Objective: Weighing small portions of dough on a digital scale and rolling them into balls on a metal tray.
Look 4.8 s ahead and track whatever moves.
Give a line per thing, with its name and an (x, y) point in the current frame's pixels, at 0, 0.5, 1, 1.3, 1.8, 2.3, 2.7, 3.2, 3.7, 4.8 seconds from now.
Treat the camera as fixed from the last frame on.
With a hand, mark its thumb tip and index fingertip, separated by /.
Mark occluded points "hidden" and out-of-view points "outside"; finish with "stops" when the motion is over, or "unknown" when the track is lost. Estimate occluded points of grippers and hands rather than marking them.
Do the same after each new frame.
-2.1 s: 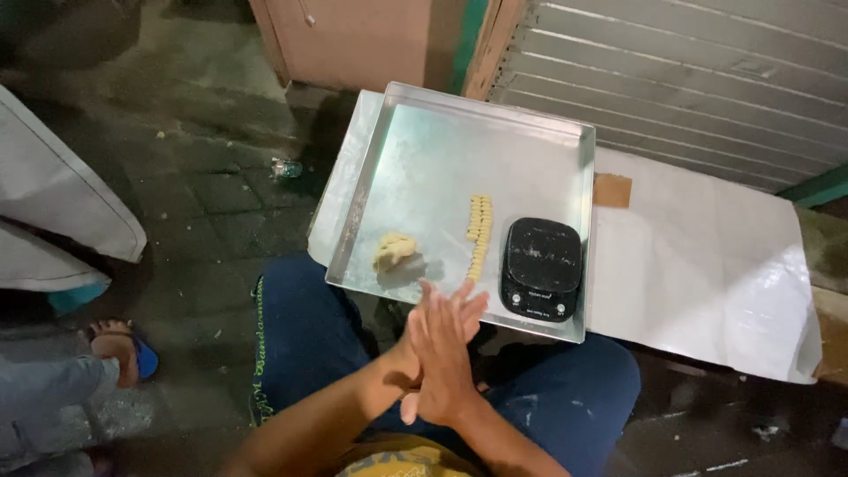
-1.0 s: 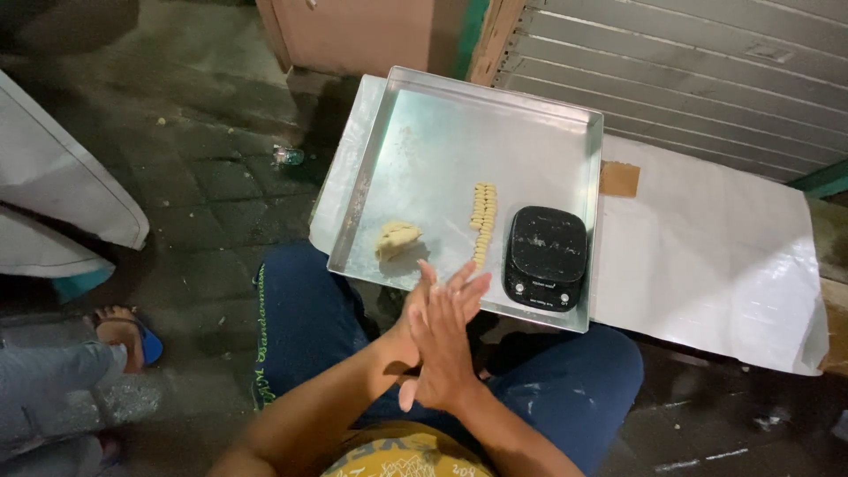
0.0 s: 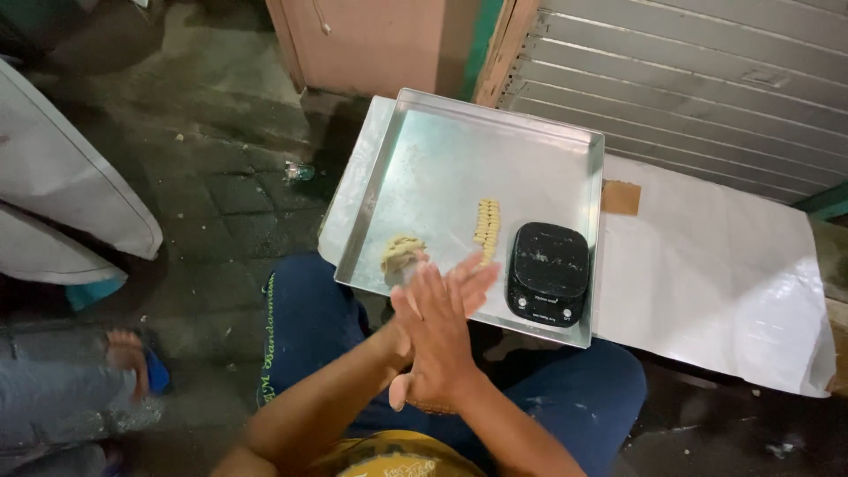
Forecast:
left hand: (426, 309)/(472, 255) (422, 266)/(485, 260) (447, 347)/(483, 327) (409, 273)/(479, 266) (403, 259)/(466, 251) (408, 262)/(470, 248) (435, 288)/(484, 278) (448, 303)/(496, 292) (432, 294)/(482, 272) (400, 269)/(463, 255)
right hand: (389, 394)/(393, 288) (402, 422)/(408, 308) (406, 413)/(418, 299) (423, 371)/(449, 281) (418, 377)/(426, 287) (404, 393)/(412, 303) (451, 389)/(458, 273) (457, 355)/(470, 263) (440, 368)/(460, 266) (417, 391)/(438, 284)

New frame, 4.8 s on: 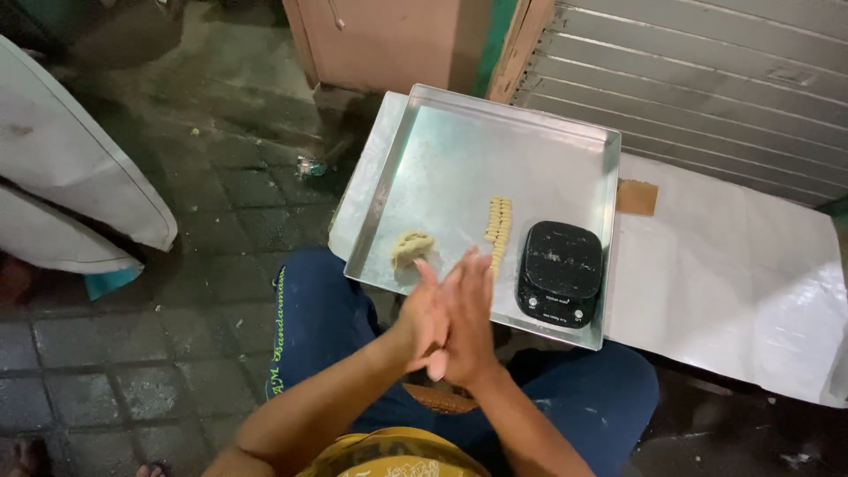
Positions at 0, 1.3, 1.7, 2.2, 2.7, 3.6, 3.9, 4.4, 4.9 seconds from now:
left hand: (410, 261)/(473, 250) (440, 281)/(486, 272) (409, 251)/(467, 239) (425, 268)/(480, 249) (448, 277)/(497, 267) (453, 284)/(497, 275) (453, 301)/(472, 267) (440, 276)/(495, 271) (459, 294)/(499, 293)
right hand: (424, 383)/(448, 278) (454, 363)/(483, 254) (415, 392)/(434, 283) (427, 395)/(431, 283) (440, 403)/(447, 285) (461, 354)/(473, 266) (442, 384)/(447, 284) (454, 396)/(451, 275) (472, 359)/(479, 256)

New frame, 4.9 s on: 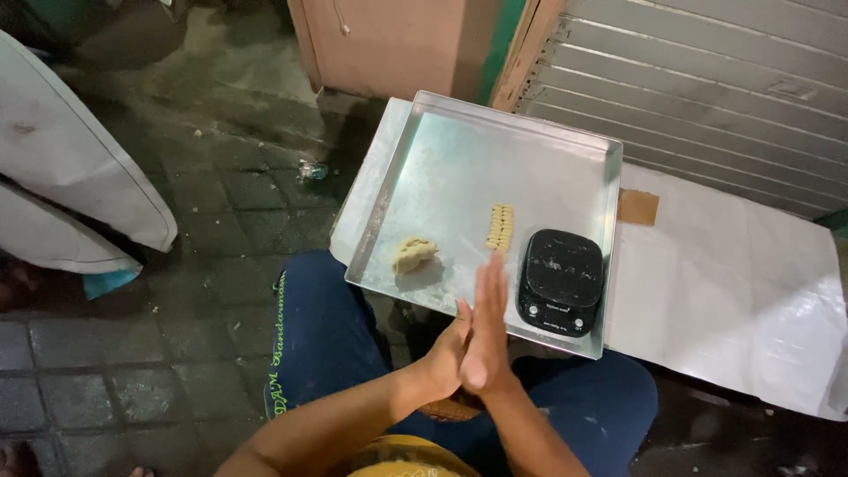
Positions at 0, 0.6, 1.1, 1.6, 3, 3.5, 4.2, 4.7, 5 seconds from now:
left hand: (460, 303)/(501, 302) (461, 302)/(502, 294) (463, 303)/(507, 295) (428, 270)/(478, 250) (466, 313)/(508, 297) (460, 307)/(506, 300) (451, 298)/(490, 274) (437, 306)/(484, 302) (424, 356)/(441, 274)
right hand: (473, 370)/(480, 265) (475, 367)/(484, 262) (474, 352)/(482, 265) (439, 378)/(452, 285) (489, 373)/(495, 268) (462, 368)/(475, 271) (461, 373)/(484, 263) (446, 352)/(475, 254) (417, 373)/(453, 267)

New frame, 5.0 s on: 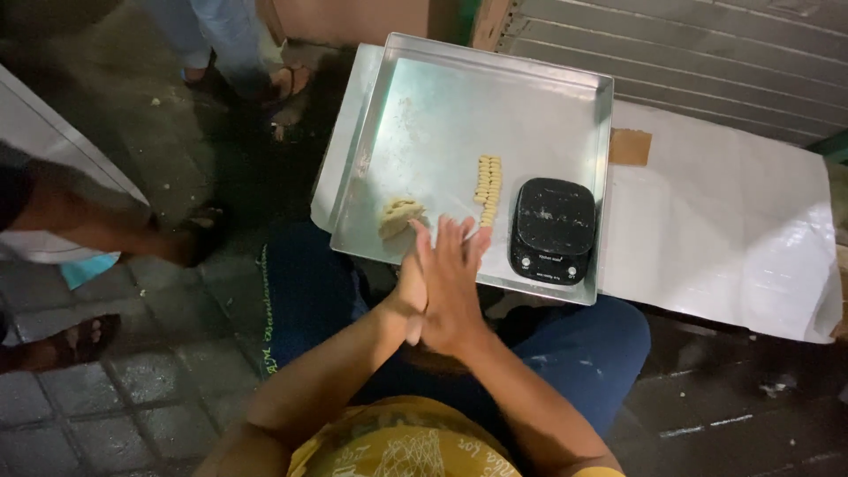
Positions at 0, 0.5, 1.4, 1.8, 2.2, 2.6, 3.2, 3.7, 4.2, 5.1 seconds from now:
small bit of dough: hidden hidden hidden hidden hidden hidden hidden (463, 246) (463, 254) (457, 263)
left hand: (411, 316)/(424, 229) (405, 218)/(467, 219) (419, 233)/(397, 195) (416, 231)/(397, 194) (415, 227)/(404, 194) (412, 223)/(409, 196) stops
right hand: (406, 334)/(436, 221) (443, 278)/(431, 261) (476, 209)/(479, 206) (474, 202)/(481, 203) (421, 223)/(423, 210) (419, 217)/(417, 208) (418, 219)/(424, 216) (464, 240)/(466, 235) (464, 261)/(463, 247) (463, 261)/(454, 256)

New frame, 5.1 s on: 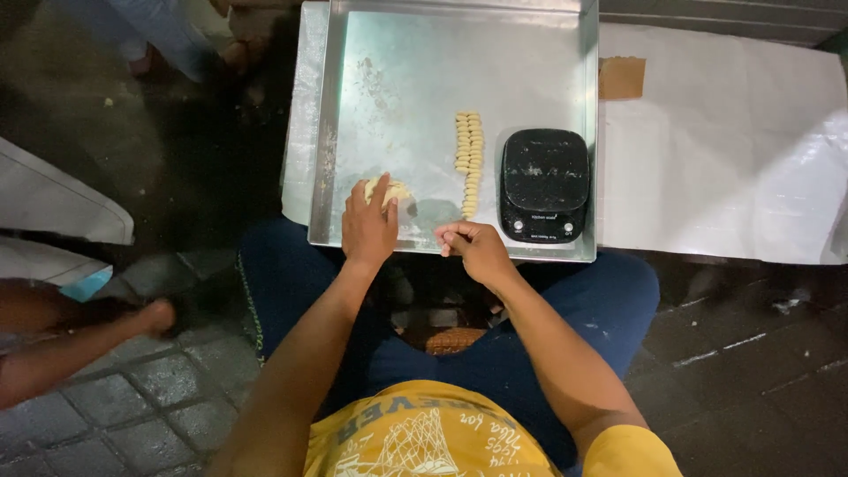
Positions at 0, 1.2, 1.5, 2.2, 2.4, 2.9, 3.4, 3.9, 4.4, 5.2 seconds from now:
small bit of dough: (441, 238) (545, 164) (543, 167) (537, 173) (539, 173) (540, 184) (542, 177) (533, 175) (513, 179) (448, 213)
left hand: (394, 200)/(386, 177) (391, 200)/(383, 176) (393, 199)/(384, 175) (392, 197)/(384, 172) (391, 195)/(383, 171) (395, 202)/(387, 178) (398, 201)/(388, 176) (395, 187)/(388, 184) (388, 166)/(387, 173) (444, 219)/(440, 206)
right hand: (447, 236)/(437, 232) (565, 173)/(571, 158) (544, 168)/(545, 162) (528, 177)/(537, 169) (533, 174)/(542, 174) (576, 173)/(580, 166) (542, 181)/(546, 177) (528, 176)/(534, 175) (511, 183)/(514, 181) (452, 209)/(446, 210)

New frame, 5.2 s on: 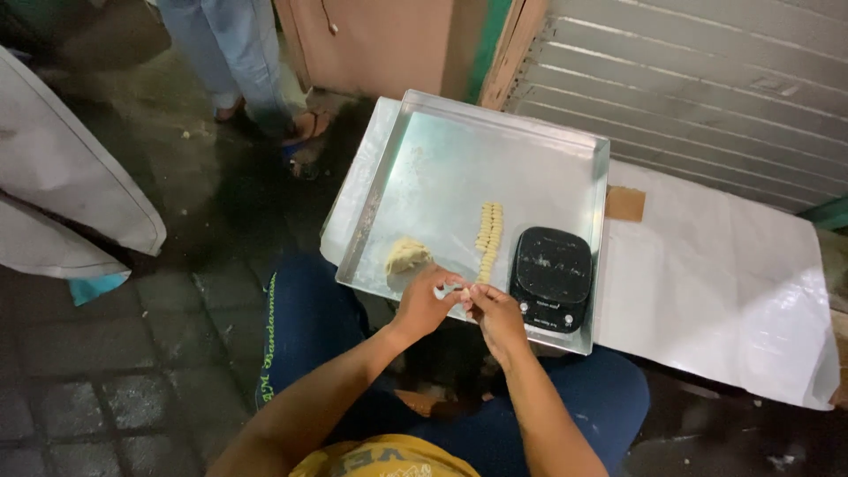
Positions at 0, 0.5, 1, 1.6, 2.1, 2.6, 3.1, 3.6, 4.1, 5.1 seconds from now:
small bit of dough: (468, 291) (470, 295) (461, 297) (454, 299) (457, 306) stops
left hand: (464, 295)/(462, 283) (466, 295)/(470, 286) (459, 291)/(460, 292) (452, 294)/(455, 302) (455, 299)/(458, 308) (457, 308)/(461, 318) (457, 304)/(459, 321) (461, 306)/(465, 322) (456, 304)/(463, 321) (457, 303)/(461, 315)
right hand: (471, 288)/(466, 288) (468, 287)/(460, 292) (467, 289)/(460, 295) (453, 304)/(457, 297) (460, 301)/(461, 300) (458, 314)/(460, 309) stops

